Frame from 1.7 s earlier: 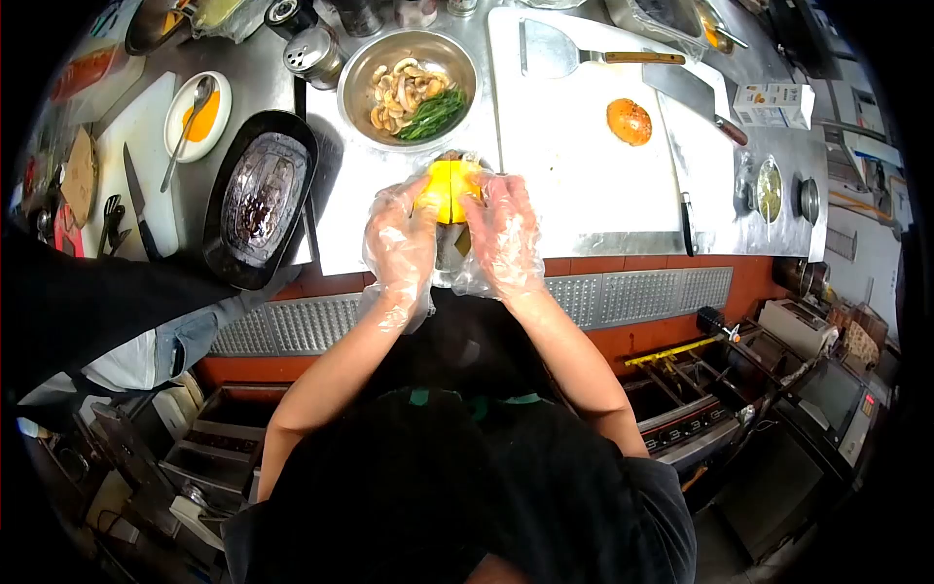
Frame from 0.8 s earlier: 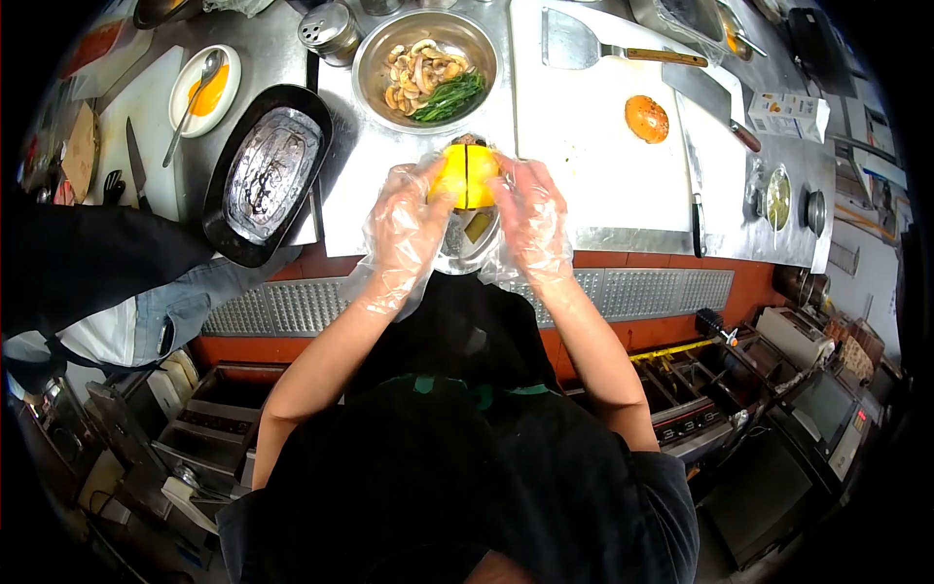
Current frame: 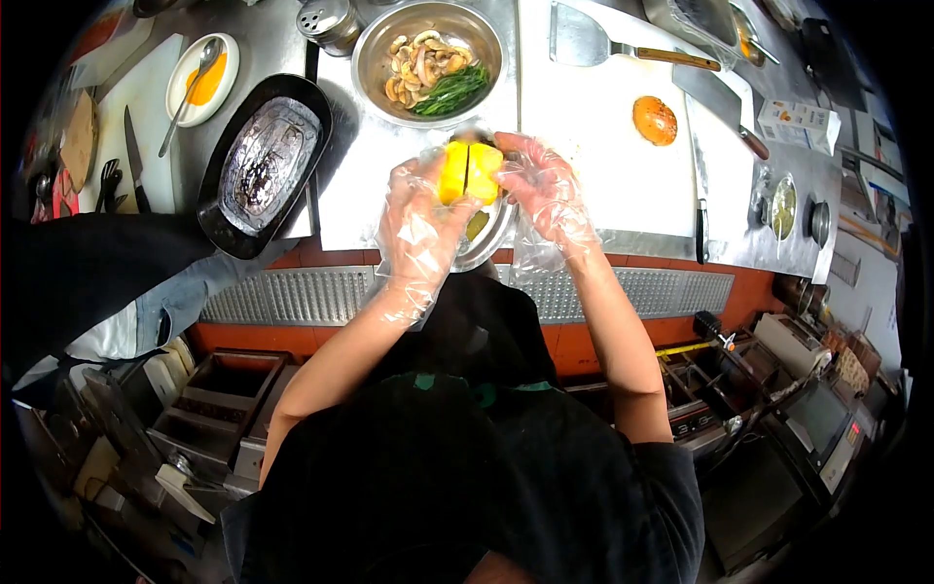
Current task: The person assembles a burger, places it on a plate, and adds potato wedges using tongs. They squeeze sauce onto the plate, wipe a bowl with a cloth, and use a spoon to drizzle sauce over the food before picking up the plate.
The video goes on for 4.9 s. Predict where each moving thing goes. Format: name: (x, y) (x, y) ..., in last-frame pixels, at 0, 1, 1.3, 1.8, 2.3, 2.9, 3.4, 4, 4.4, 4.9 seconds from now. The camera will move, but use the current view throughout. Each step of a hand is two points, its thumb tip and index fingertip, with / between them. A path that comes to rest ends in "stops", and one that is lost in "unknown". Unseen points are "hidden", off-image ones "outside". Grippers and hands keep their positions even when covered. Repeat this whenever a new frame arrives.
left hand: (475, 203)/(441, 158) (478, 197)/(446, 156) (476, 200)/(445, 159) (474, 199)/(442, 156) (478, 211)/(430, 157) (499, 202)/(446, 152) (494, 197)/(463, 150) (500, 194)/(470, 153) stops
right hand: (495, 178)/(498, 140) (472, 187)/(469, 124) (467, 188)/(459, 130) (464, 174)/(456, 135) (474, 176)/(468, 132) (478, 167)/(481, 133) (493, 158)/(493, 142) (502, 149)/(500, 141) (554, 152)/(557, 129) (681, 234)/(649, 214)

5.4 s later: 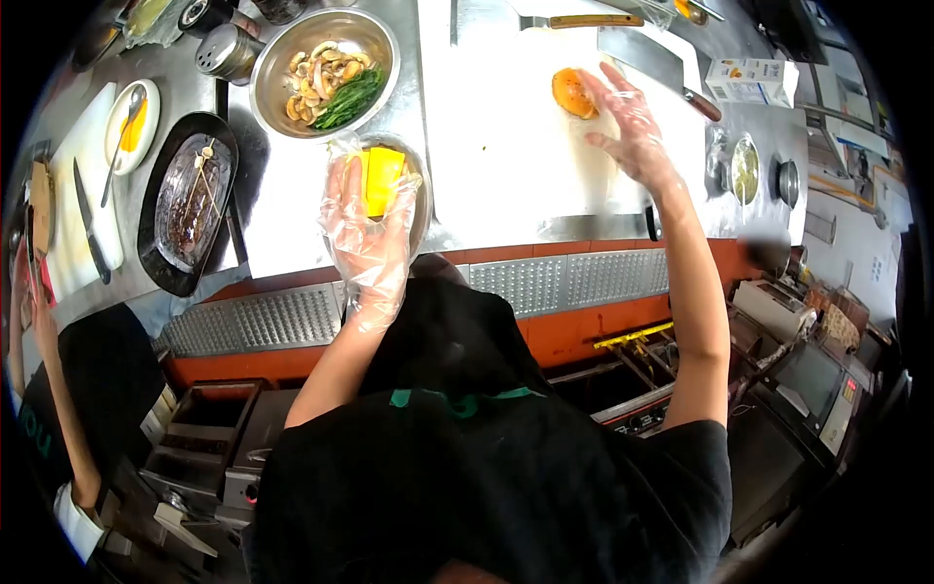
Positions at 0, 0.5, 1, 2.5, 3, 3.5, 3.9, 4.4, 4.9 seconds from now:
sesame top bun: (575, 93) (571, 96) (351, 179) (364, 192) (365, 196) (368, 189) (351, 197) (363, 190) (360, 187)
wooden skewer with mushroom: (206, 182) (206, 182) (206, 182) (206, 182) (206, 182) (206, 182) (237, 182) (297, 185) (401, 196)
left hand: (406, 194)/(363, 160) (408, 194)/(347, 158) (398, 194)/(320, 168) (404, 211)/(344, 169) (401, 211)/(352, 174) (406, 211)/(350, 177) (399, 216)/(367, 183) (398, 214)/(342, 177) (401, 212)/(340, 173)
right hand: (591, 134)/(579, 76) (568, 110)/(570, 74) (374, 206)/(343, 170) (369, 227)/(350, 163) (372, 226)/(352, 164) (357, 150)/(333, 93) (187, 174)/(193, 154) (207, 134)/(196, 111) (392, 200)/(337, 136)

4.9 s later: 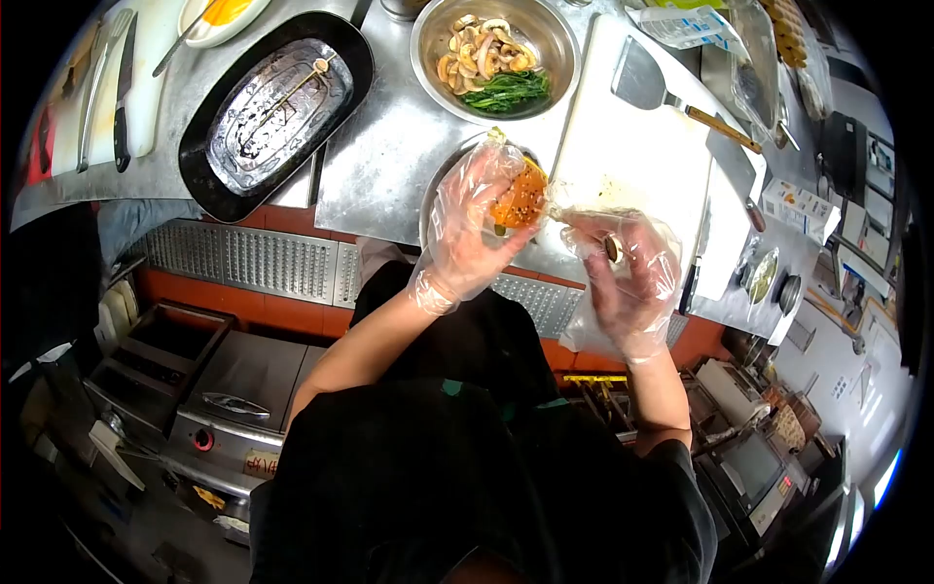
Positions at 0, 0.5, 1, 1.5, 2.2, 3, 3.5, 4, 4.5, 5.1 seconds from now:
wooden skewer with mushroom: (591, 237) (551, 221) (539, 209) (531, 212) (511, 212) hidden hidden hidden hidden hidden
wooden skewer with mushroom: (292, 92) (292, 92) (292, 92) (292, 92) (292, 92) (289, 105) (255, 97) (553, 191) (522, 191) (517, 189)
left hand: (536, 230)/(510, 172) (532, 225)/(505, 172) (535, 226)/(513, 170) (528, 222)/(507, 172) (528, 220)/(501, 167) (523, 228)/(508, 168) (525, 225)/(508, 168) (524, 225)/(482, 162) (522, 227)/(487, 160) (521, 232)/(495, 165)
right hand: (584, 237)/(619, 178) (555, 229)/(561, 180) (564, 241)/(548, 197) (557, 219)/(553, 202) (536, 215)/(533, 192) (315, 65)/(308, 62) (282, 65)/(279, 60) (586, 186)/(586, 170) (573, 203)/(562, 184) (554, 213)/(522, 186)

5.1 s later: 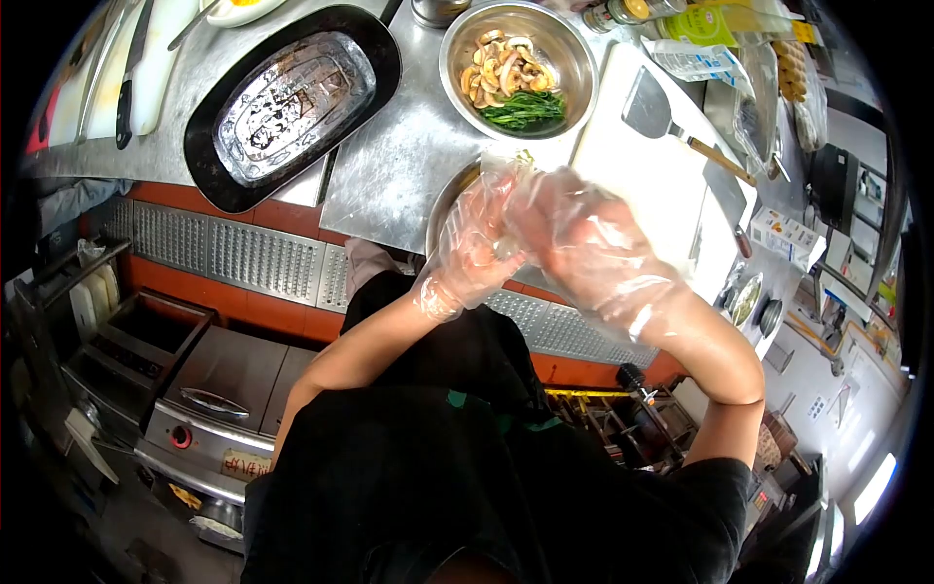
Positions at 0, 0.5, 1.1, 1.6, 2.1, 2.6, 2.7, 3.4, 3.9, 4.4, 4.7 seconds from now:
wooden skewer with mushroom: (536, 208) (530, 205) (549, 229) (549, 229) (547, 226) stops
left hand: (529, 249)/(515, 182) (533, 246)/(514, 178) (532, 257)/(501, 180) (471, 256)/(460, 228) (490, 244)/(489, 234) (480, 244)/(477, 210) (484, 240)/(483, 209) (484, 235)/(497, 213) (479, 237)/(487, 215) (439, 245)/(453, 224) (453, 224)/(459, 200)
right hand: (571, 234)/(545, 207) (555, 249)/(552, 217) (674, 188)/(674, 158) (578, 248)/(584, 224) (552, 248)/(564, 210) (552, 253)/(575, 211) (546, 257)/(569, 208) (538, 250)/(564, 198) (541, 254)/(567, 202) (497, 263)/(521, 257) (501, 260)/(524, 254)

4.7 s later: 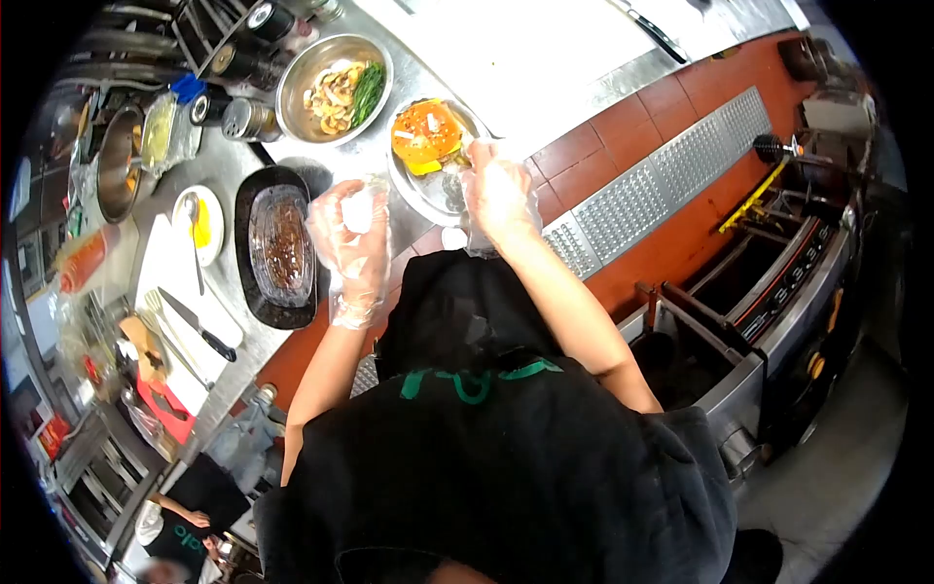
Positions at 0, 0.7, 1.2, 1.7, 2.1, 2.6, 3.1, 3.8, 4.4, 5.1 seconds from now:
left hand: (380, 196)/(358, 184) (444, 126)/(432, 101) (440, 119)/(434, 105) (434, 120)/(429, 106) (434, 118)/(429, 104) (434, 117)/(431, 104) (432, 119)/(433, 102) (431, 124)/(425, 100) (426, 122)/(424, 99) (412, 192)/(389, 124)
right hand: (469, 172)/(475, 151) (470, 147)/(472, 146) (467, 141)/(467, 140) (461, 141)/(464, 143) (457, 149)/(460, 153) (471, 140)/(478, 137) (455, 142)/(459, 148) (465, 145)/(466, 146) (458, 150)/(463, 149) (469, 156)/(468, 156)

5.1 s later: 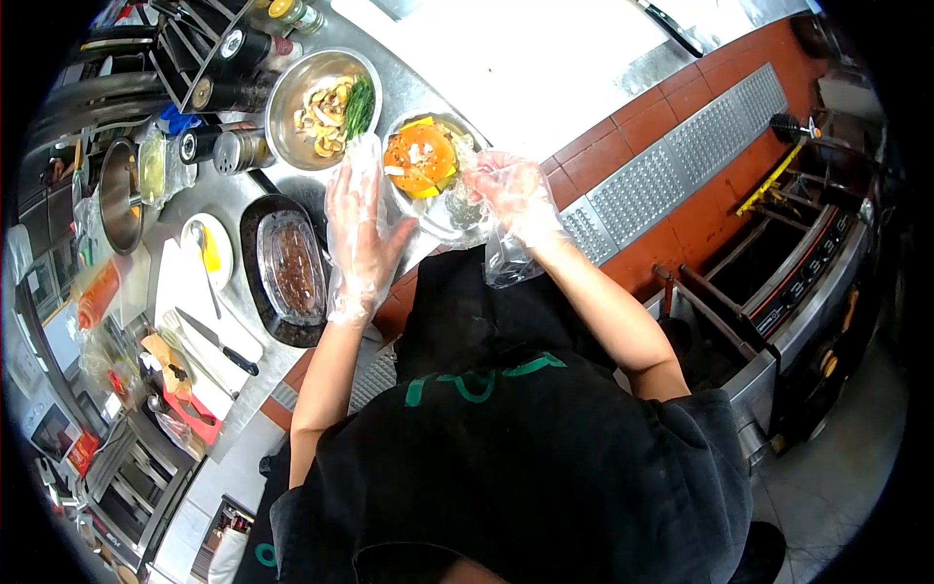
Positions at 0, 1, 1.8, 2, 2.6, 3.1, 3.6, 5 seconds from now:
left hand: (412, 220)/(380, 158) (470, 223)/(547, 188) (665, 59)/(629, 35) (759, 5)/outside unknown
right hand: (470, 176)/(468, 175) (560, 172)/(536, 158) (734, 11)/(727, 25) unknown

